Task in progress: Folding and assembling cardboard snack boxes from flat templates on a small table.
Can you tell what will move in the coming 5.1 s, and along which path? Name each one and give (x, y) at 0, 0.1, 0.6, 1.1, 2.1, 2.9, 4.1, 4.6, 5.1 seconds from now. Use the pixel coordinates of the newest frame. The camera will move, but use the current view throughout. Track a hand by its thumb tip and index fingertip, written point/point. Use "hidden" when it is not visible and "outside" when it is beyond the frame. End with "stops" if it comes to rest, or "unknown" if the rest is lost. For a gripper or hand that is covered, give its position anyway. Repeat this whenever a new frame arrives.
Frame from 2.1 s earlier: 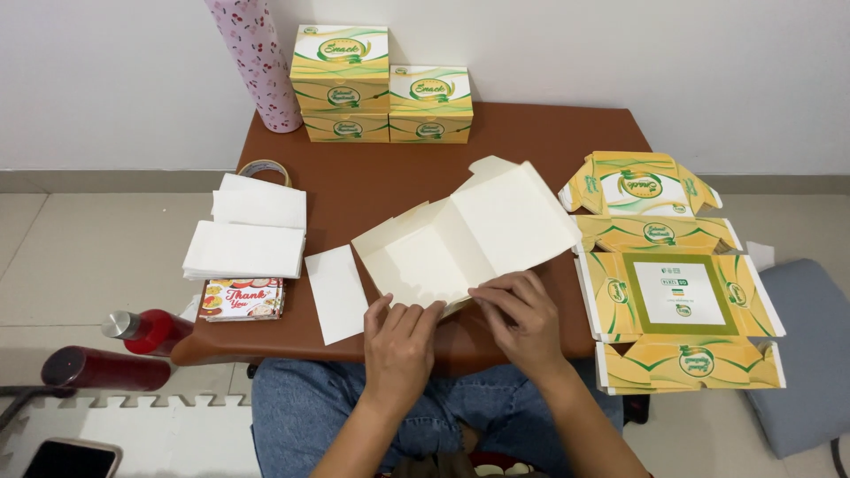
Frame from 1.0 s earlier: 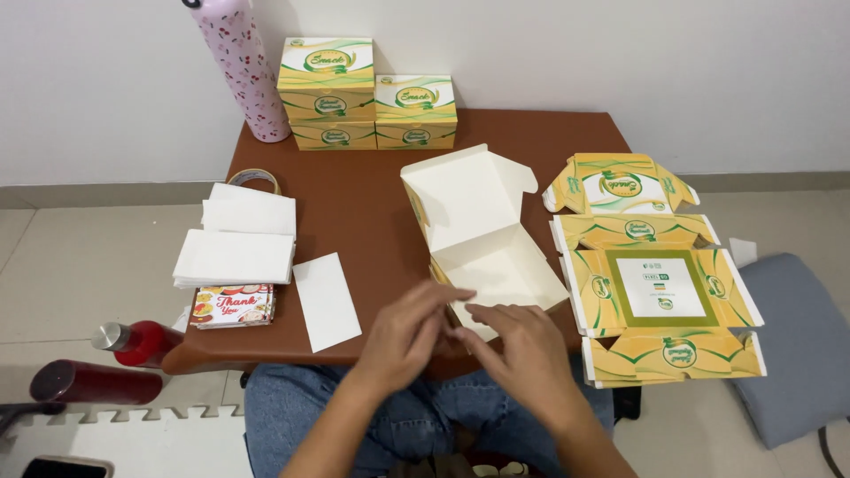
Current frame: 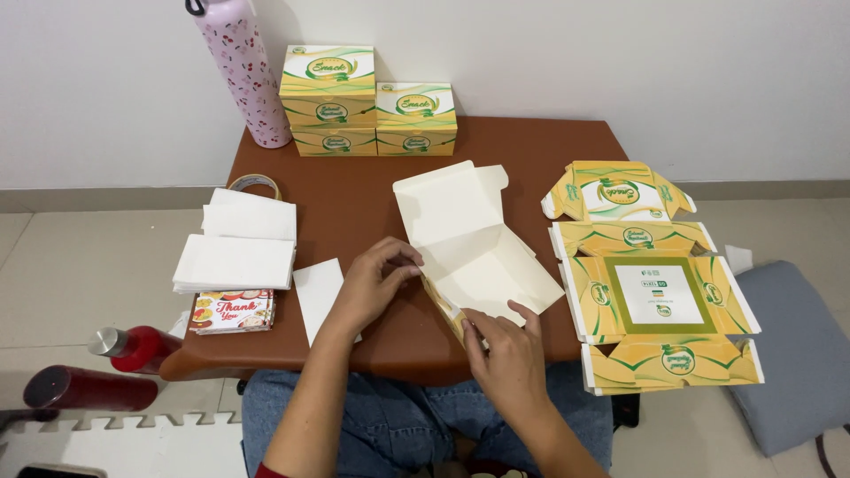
yellow and green cardboard snack box: (475, 259) (475, 259) (474, 259) (472, 256) (471, 242) (471, 242) (471, 242) (475, 240) (477, 250)
folded white paper napkin: (320, 299) (320, 299) (320, 299) (320, 299) (300, 308) (418, 354) (472, 266) stops
left hand: (414, 273)/(420, 267) (422, 275)/(425, 270) (438, 294)/(448, 291) (457, 343)/(450, 305) (325, 372)/(318, 327) (384, 365)/(387, 352) (423, 270)/(433, 262) (428, 185)/(422, 164) (400, 245)/(400, 207)
right hand: (470, 325)/(468, 315) (470, 325)/(468, 316) (469, 325)/(466, 316) (470, 347)/(477, 294) (350, 372)/(336, 327) (470, 348)/(458, 326) (511, 265)/(500, 262) (529, 182)/(532, 174) (552, 241)/(557, 200)

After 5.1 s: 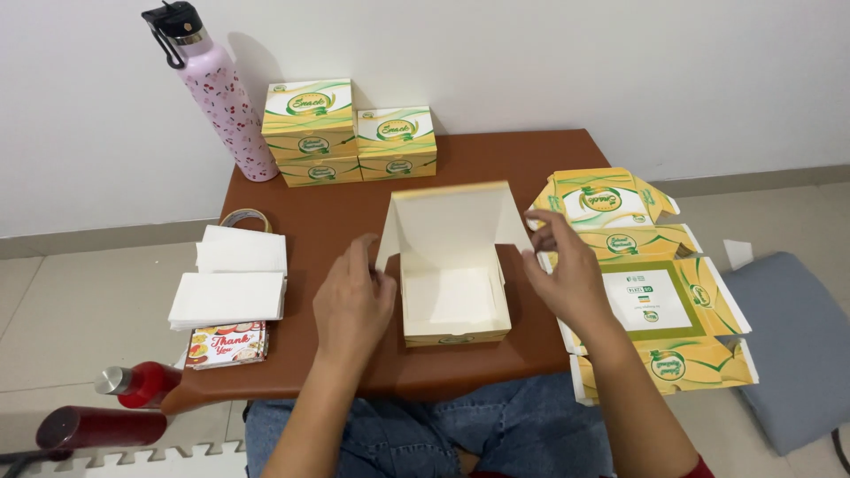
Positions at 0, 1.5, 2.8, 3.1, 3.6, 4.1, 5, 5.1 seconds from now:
yellow and green cardboard snack box: (453, 272) (452, 298) (451, 301) (451, 303) (453, 301) stops
left hand: (375, 274)/(371, 237) (400, 313)/(400, 269) (401, 346)/(402, 328) (402, 346)/(402, 333) (404, 343)/(402, 331) stops
right hand: (527, 258)/(529, 216) (511, 303)/(498, 269) (504, 343)/(499, 322) (504, 347)/(499, 331) (505, 346)/(501, 329) (504, 343)/(502, 331) (503, 346)/(498, 331) (506, 352)/(496, 332)

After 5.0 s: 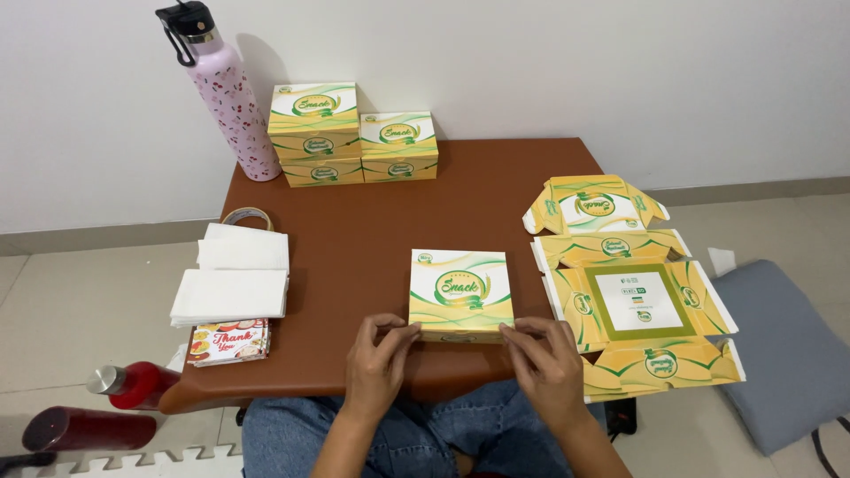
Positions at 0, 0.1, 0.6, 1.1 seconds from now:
yellow and green cardboard snack box: (460, 293) (459, 292) (444, 213) (405, 132)
left hand: (412, 337)/(416, 326) (410, 337)/(415, 326) (393, 251)/(398, 236) (371, 159)/(371, 149)
right hand: (507, 341)/(503, 326) (509, 348)/(501, 328) (495, 258)/(489, 237) (449, 162)/(441, 146)

